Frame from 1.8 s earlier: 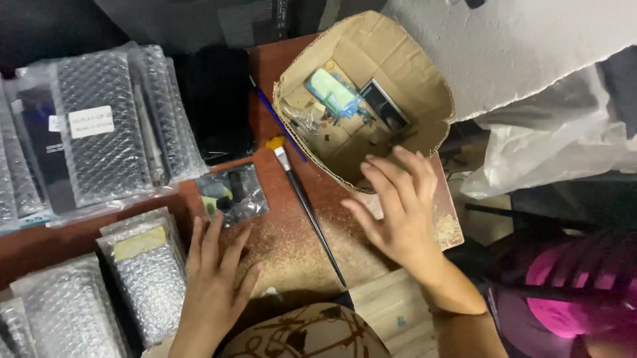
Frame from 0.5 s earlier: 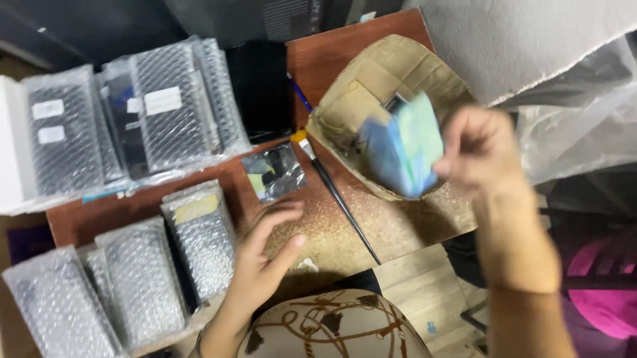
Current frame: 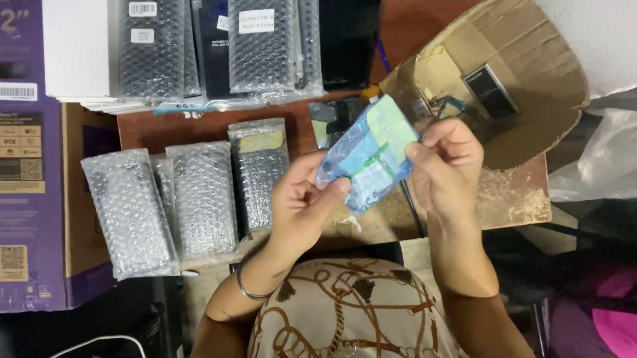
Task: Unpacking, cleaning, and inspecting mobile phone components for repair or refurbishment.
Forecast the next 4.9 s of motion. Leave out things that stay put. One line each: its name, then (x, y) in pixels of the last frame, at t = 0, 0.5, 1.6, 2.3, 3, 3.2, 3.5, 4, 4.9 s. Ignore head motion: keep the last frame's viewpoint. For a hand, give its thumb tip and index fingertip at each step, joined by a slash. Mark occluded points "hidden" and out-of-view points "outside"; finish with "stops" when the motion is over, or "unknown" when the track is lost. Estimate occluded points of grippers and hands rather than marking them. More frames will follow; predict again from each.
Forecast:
blue and green plastic packet: (368, 156) (343, 150) (327, 161) (351, 137) (491, 212) (546, 98) (462, 80) (446, 78) (446, 78)
left hand: (347, 187)/(336, 154) (312, 189)/(304, 157) (338, 169)/(336, 139) (381, 133)/(340, 91) (401, 192)/(412, 131) (379, 176)/(378, 137) (372, 178)/(369, 140) (354, 180)/(349, 144) (363, 179)/(356, 139)
right hand: (402, 146)/(426, 147) (375, 126)/(398, 132) (353, 179)/(361, 169) (474, 163)/(465, 170) (571, 208)/(565, 194) (577, 98)/(581, 98) (494, 76)/(499, 58) (468, 125)/(417, 121) (444, 110)/(421, 106)

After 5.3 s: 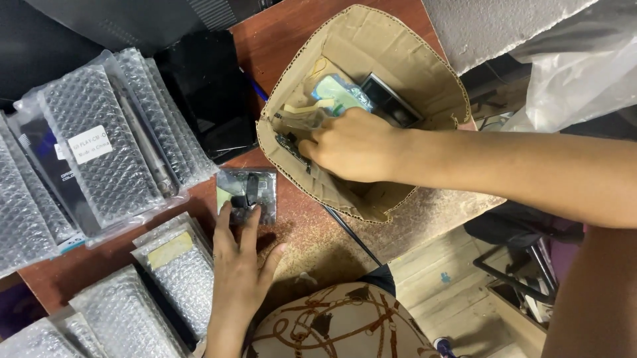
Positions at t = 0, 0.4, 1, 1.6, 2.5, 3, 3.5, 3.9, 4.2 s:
blue and green plastic packet: (340, 96) (329, 84) (333, 133) stops
small clear bag of black parts: (246, 196) (246, 196) (246, 196) (246, 196) (247, 236) (253, 320) (347, 85) (355, 91) (222, 226)
left hand: (284, 246)/(259, 207) (284, 248)/(260, 207) (282, 242)/(250, 200) (284, 259)/(261, 220) (249, 356)/(233, 299) outside/(255, 323) outside/(215, 345) outside outside
right hand: (334, 149)/(322, 146) (349, 133)/(334, 95) (375, 92)/(371, 87) (332, 266)/(301, 248) (264, 248)/(262, 250) (260, 332)/(258, 321) (372, 75)/(382, 67) (358, 52)/(359, 30) (217, 288)/(198, 260)

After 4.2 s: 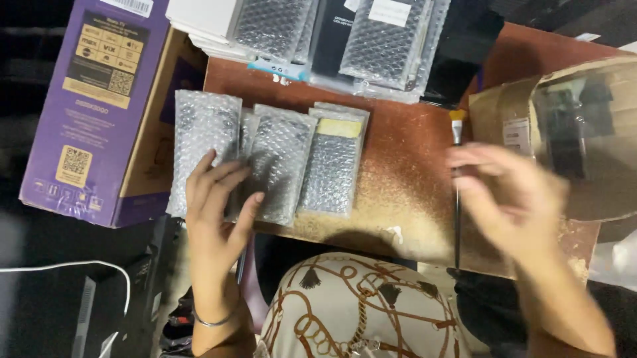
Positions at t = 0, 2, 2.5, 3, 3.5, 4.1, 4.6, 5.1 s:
blue and green plastic packet: (521, 146) (521, 146) (521, 146) (521, 146) (521, 146) (521, 146) (521, 146) (556, 180)
bubble-wrapped stack with yellow label: (334, 159) (592, 92) (596, 106) stops
bubble-wrapped stack of phone parts: (277, 164) (277, 164) (277, 164) (277, 164) (280, 165) (303, 182) outside outside
left hand: (260, 195)/(250, 173) (236, 179)/(201, 150) unknown
right hand: (460, 173)/(468, 143) (614, 105)/outside (571, 111)/(576, 120) (457, 215)/(449, 187) (301, 170)/(314, 151) (310, 190)/(316, 153) outside outside

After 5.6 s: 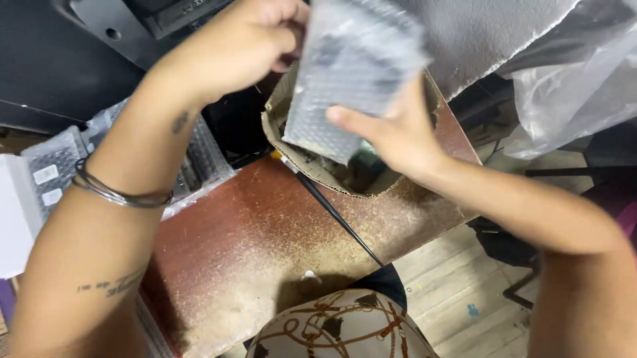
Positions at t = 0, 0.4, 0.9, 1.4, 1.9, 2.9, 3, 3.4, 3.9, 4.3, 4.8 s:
bubble-wrapped stack of phone parts: (353, 80) (320, 110) (319, 120) (291, 120) stops
bubble-wrapped stack with red edge: (87, 343) (87, 343) (87, 343) (87, 343) (87, 343) (92, 341) (124, 322) (408, 132) (380, 125) (383, 130) (376, 151)
left hand: (295, 45)/(317, 37) (286, 126)/(312, 65) (278, 125)/(321, 69) (237, 152)/(247, 60) outside outside (183, 338)/(173, 326) (370, 165)/(353, 62) (361, 140)/(367, 77) (360, 125)/(379, 72) (349, 117)/(382, 82)
right hand: (333, 113)/(371, 51) (308, 153)/(335, 92) (364, 139)/(377, 136) (327, 151)/(335, 135) (256, 237)/(263, 213) outside/(154, 282) outside/(172, 271) (369, 175)/(422, 103) (366, 152)/(429, 86) (379, 145)/(439, 76) (371, 150)/(394, 82)

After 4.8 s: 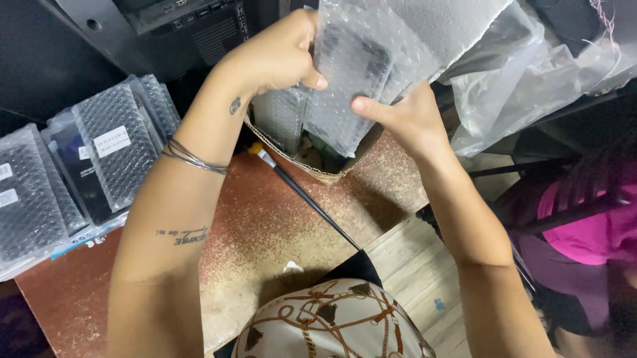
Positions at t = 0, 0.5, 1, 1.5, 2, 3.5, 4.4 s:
bubble-wrapped stack with red edge: (363, 75) (354, 107) (359, 108) (359, 108) (359, 108) (359, 108) hidden
open cardboard box: (318, 124) (318, 124) (318, 124) (324, 114) (396, 134) (349, 36) (349, 36)
black paintbrush with yellow bristles: (305, 197) (305, 197) (305, 197) (305, 197) (305, 197) (305, 197) (200, 318)
left hand: (328, 85)/(354, 54) (312, 126)/(337, 50) (306, 126)/(297, 60) (339, 164)/(288, 140) (385, 182)/(338, 148) (177, 183)/(182, 163) outside
right hand: (351, 102)/(363, 53) (343, 141)/(374, 82) (346, 156)/(372, 68) (393, 99)/(383, 98) (443, 129)/(435, 125) (385, 105)/(385, 101) (244, 319)/(200, 350)

